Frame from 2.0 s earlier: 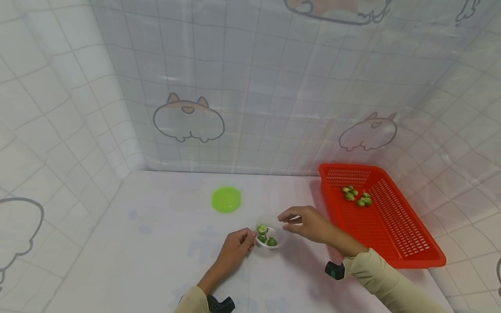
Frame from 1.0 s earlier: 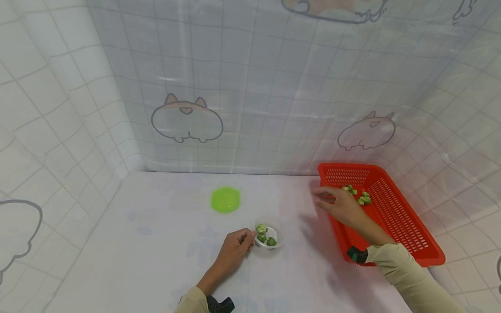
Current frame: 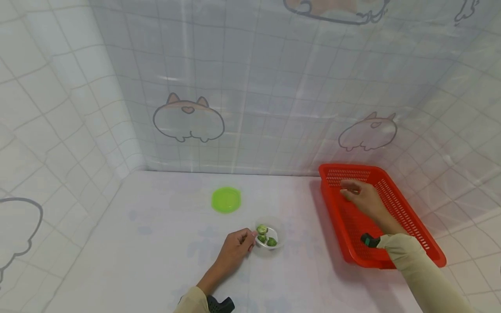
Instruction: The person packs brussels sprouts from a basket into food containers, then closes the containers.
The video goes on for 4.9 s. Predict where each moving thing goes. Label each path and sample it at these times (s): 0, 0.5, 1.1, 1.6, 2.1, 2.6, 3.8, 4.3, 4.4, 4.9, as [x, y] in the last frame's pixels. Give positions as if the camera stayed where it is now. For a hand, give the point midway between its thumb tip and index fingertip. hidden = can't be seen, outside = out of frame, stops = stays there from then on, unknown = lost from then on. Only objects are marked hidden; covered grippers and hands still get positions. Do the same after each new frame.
green brussels sprout: [349, 196] [349, 196] [348, 194] [347, 193] [347, 192] [346, 192] [345, 189] [344, 188] stops

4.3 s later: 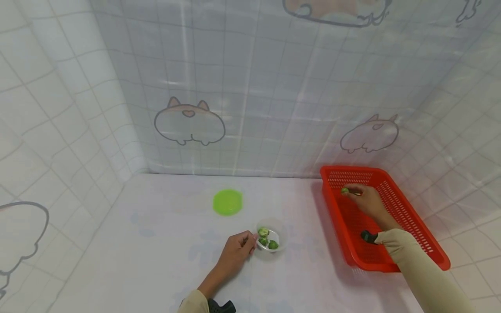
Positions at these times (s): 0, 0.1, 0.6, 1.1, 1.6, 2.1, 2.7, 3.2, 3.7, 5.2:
green brussels sprout: [345, 191] [345, 190] [342, 188] [339, 187] [330, 186] [319, 190] [308, 196] [298, 202] [290, 208] [269, 235]
right hand: [339, 192] [339, 192] [336, 189] [333, 188] [324, 188] [313, 192] [301, 198] [291, 205] [283, 211] [261, 239]

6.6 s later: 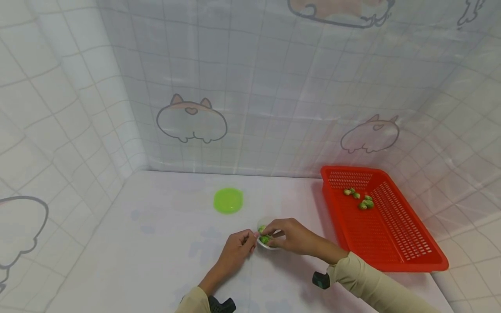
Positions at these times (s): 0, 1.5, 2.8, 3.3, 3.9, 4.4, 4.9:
right hand: [258, 243] [280, 219] [332, 191] [348, 193] [358, 199] [356, 203] [355, 206]

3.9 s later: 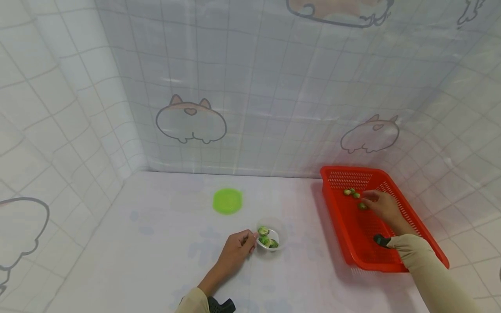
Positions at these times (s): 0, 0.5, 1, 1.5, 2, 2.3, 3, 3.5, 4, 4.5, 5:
green brussels sprout: [362, 206] [362, 206] [362, 206] [362, 206] [361, 206] [360, 206] [358, 204] [355, 200] [350, 197] [347, 194] [341, 191]
right hand: [358, 199] [356, 203] [355, 206] [355, 207] [355, 207] [353, 207] [353, 205] [348, 200] [343, 197] [340, 196] [334, 193]

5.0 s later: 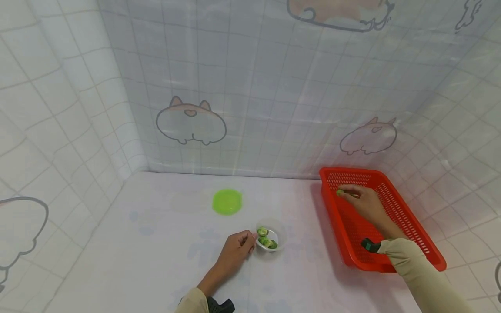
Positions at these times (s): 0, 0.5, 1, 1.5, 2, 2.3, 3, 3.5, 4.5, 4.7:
green brussels sprout: [341, 193] [330, 192] [315, 198] [296, 209] [281, 219] [277, 225] [269, 233] stops
right hand: [333, 194] [323, 193] [308, 199] [288, 211] [274, 221] [269, 227] [261, 237] [265, 232] [287, 215] [292, 212]

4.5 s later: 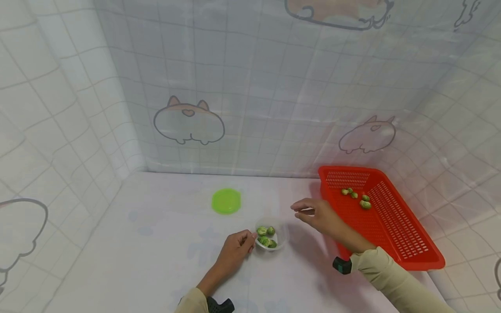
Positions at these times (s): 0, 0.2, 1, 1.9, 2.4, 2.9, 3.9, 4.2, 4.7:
right hand: [287, 215] [292, 212] [308, 202] [328, 195] [338, 195] [351, 195] [358, 201] stops

